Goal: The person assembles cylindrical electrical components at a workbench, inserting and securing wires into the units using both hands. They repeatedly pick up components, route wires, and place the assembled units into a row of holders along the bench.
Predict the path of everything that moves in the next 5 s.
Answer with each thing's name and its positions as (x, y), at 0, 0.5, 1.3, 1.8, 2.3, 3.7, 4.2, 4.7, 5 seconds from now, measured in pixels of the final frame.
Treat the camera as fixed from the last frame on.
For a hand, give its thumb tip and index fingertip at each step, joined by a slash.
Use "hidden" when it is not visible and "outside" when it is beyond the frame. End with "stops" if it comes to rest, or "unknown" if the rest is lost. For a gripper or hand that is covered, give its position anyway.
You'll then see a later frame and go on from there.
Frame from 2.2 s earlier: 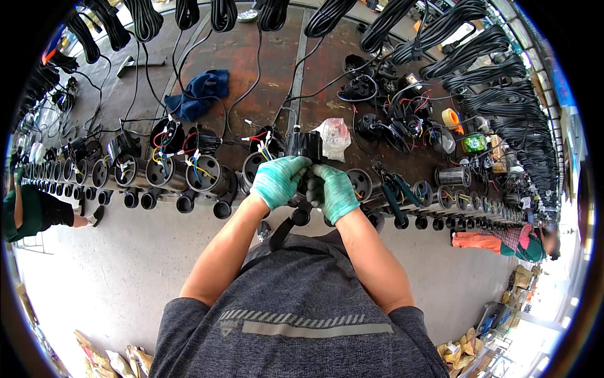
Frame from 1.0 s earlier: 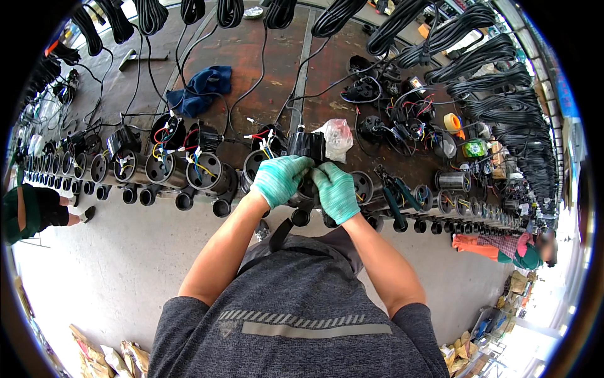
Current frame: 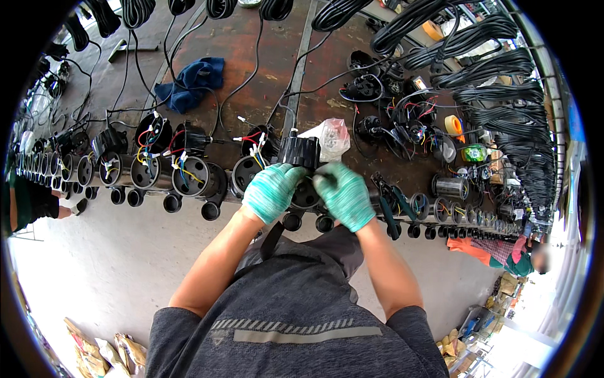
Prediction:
green-handled crimping pliers: (389, 197) (389, 197) (389, 197) (389, 197) (386, 197) (315, 187) (318, 190) (444, 211) (439, 210)
black pump cap with wires: (300, 153) (298, 153) (300, 150) (300, 151) (300, 150) (298, 148) (299, 145) (297, 141) (288, 141)
small white wire connector: hidden hidden (319, 178) (313, 175) (307, 173) hidden hidden hidden (288, 156)
left hand: (297, 182)/(303, 173) (297, 182)/(300, 173) (296, 176)/(301, 167) (296, 176)/(301, 167) (297, 174)/(300, 166) (293, 172)/(297, 163) (293, 169)/(297, 159) (290, 165)/(293, 155) (283, 164)/(284, 153)
right hand: (321, 173)/(322, 170) (331, 139)/(329, 133) (317, 185)/(319, 175) (305, 174)/(312, 177) (378, 215)/(399, 184) (319, 204)/(325, 171) (323, 212)/(326, 164) (429, 209)/(447, 193) (430, 216)/(444, 199)

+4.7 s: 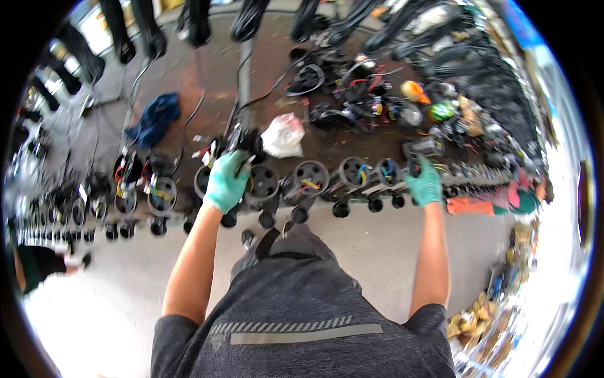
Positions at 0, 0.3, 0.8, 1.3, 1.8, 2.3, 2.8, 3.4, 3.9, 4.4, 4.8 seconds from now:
small plastic bag of connectors: (284, 135) (284, 135) (284, 135) (284, 135) (284, 135) (284, 135) (284, 135) (284, 135) (284, 135) (277, 132) (340, 148)
black pump cap with wires: (244, 144) (240, 146) (246, 149) (246, 149) (243, 151) (249, 149) (258, 150) (269, 151) stops
black pump cap with wires: (323, 115) (323, 115) (323, 115) (323, 115) (323, 115) (323, 115) (326, 121) (310, 137) (253, 124) (256, 163) (268, 153)
coiled black power cord: (306, 19) (306, 19) (306, 19) (306, 19) (306, 19) (370, 26) outside (349, 2) (306, 13) stops
left hand: (244, 166)/(245, 157) (239, 168)/(238, 158) (237, 167)/(235, 161) (244, 167)/(240, 161) (248, 169)/(246, 165) (245, 168)/(242, 161) (355, 101)/(355, 82) (437, 3)/(421, 6) (257, 83)/(269, 86) (235, 124)/(253, 121) (252, 124)/(271, 121)
right hand: (400, 173)/(414, 151) (409, 182)/(418, 160) (407, 180)/(417, 159) (328, 110)/(325, 104) (302, 76)/(306, 71) (390, 93)/(388, 101) (389, 29)/outside (331, 115)/(326, 113) (306, 102)/(297, 85) (307, 144)/(296, 139) (363, 144)/(358, 143)

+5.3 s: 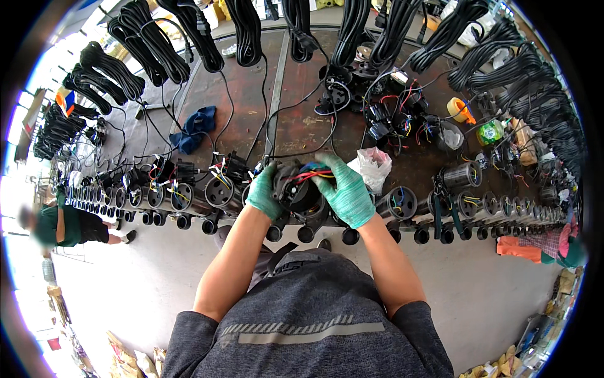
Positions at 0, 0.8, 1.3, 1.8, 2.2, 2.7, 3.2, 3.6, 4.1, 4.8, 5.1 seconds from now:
black pump cap with wires: (296, 186) (301, 201) (300, 200) (298, 197) (300, 197) (299, 199) (299, 198) (295, 197) (294, 197) (292, 194) (289, 195)
left hand: (275, 163)/(289, 160) (309, 198)/(314, 183) (304, 191)/(303, 177) (300, 195)/(301, 179) (303, 190)/(302, 175) (299, 192)/(301, 175) (302, 193)/(304, 177) (298, 189)/(294, 172) (299, 192)/(298, 176) (292, 188)/(296, 174) (288, 186)/(293, 172)
right hand: (313, 186)/(317, 155) (324, 192)/(321, 196) (363, 182)/(358, 192) (305, 171)/(315, 178) (355, 166)/(357, 180) (307, 186)/(313, 175) (315, 185)/(315, 180) (373, 158)/(377, 182) (356, 223)/(355, 212) (297, 181)/(299, 172) (294, 178)/(295, 170)

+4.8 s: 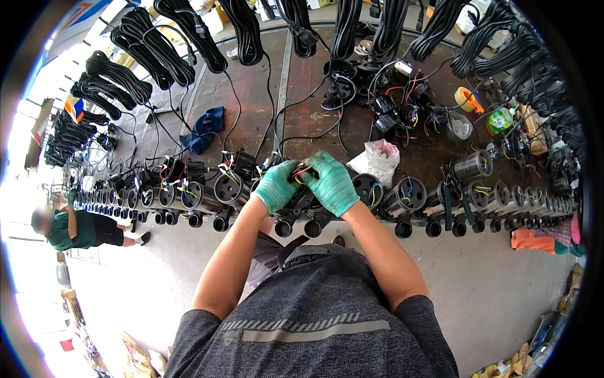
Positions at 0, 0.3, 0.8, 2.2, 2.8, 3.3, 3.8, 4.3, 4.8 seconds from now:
left hand: (299, 183)/(302, 168) (295, 181)/(300, 167) (297, 182)/(299, 164) (294, 188)/(301, 172) (299, 191)/(304, 178) (300, 188)/(302, 177) (302, 188)/(302, 175) (295, 183)/(294, 172) (298, 194)/(305, 183)
right hand: (303, 175)/(304, 166) (299, 172)/(300, 164) (305, 172)/(304, 161) (314, 177)/(309, 151) (319, 183)/(312, 170) (315, 187)/(310, 172) (318, 186)/(317, 177) (328, 195)/(327, 186) (320, 206)/(318, 198)

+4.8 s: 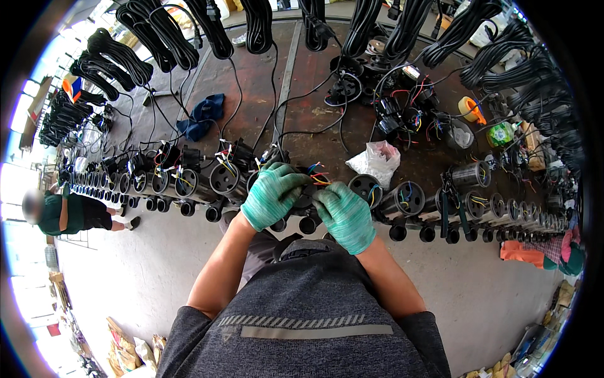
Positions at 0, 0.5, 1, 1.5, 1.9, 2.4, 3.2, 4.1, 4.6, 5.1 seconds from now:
left hand: (297, 190)/(306, 179) (297, 190)/(307, 180) (304, 190)/(312, 180) (309, 190)/(317, 179) stops
right hand: (319, 203)/(318, 195) (322, 199)/(319, 188) (320, 189)/(321, 181) (330, 187)/(327, 172) (329, 192)/(319, 181) (321, 188)/(323, 182) (322, 185)/(317, 196) (378, 149)/(376, 147) (380, 165)/(380, 161) (338, 184)/(335, 175)

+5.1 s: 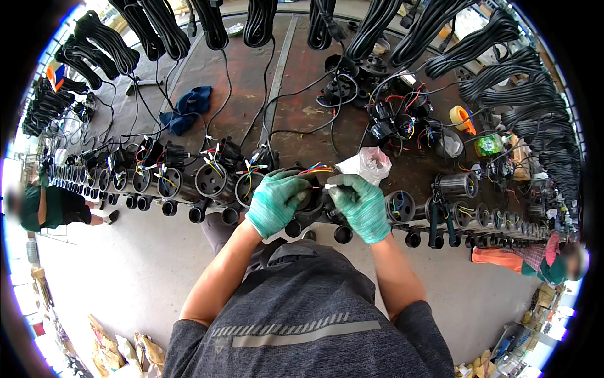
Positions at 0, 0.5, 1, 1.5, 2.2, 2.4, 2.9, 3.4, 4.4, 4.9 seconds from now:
green-handled crimping pliers: (439, 214) (439, 214) (437, 209) (384, 197) (320, 204) (317, 202) (327, 209) (399, 202) (406, 210) (406, 210)
small white wire connector: (330, 186) (311, 188) (305, 189) (292, 185) (306, 189) (307, 189) (311, 186) (290, 194) hidden hidden
left hand: (304, 193)/(309, 183) (301, 193)/(306, 182) (298, 193)/(302, 182) (287, 190)/(291, 179) (294, 194)/(301, 181) (295, 195)/(303, 181) (299, 192)/(306, 182) (296, 198)/(293, 187) (299, 184)/(304, 176) (292, 180)/(293, 173)
right hand: (332, 192)/(330, 182) (315, 191)/(314, 184) (429, 221)/(454, 198) (377, 219)/(396, 181) (328, 229)/(329, 186) (321, 228)/(324, 187) (327, 237)/(325, 184) (394, 208)/(404, 183) (325, 190)/(326, 180) (314, 182)/(314, 171)

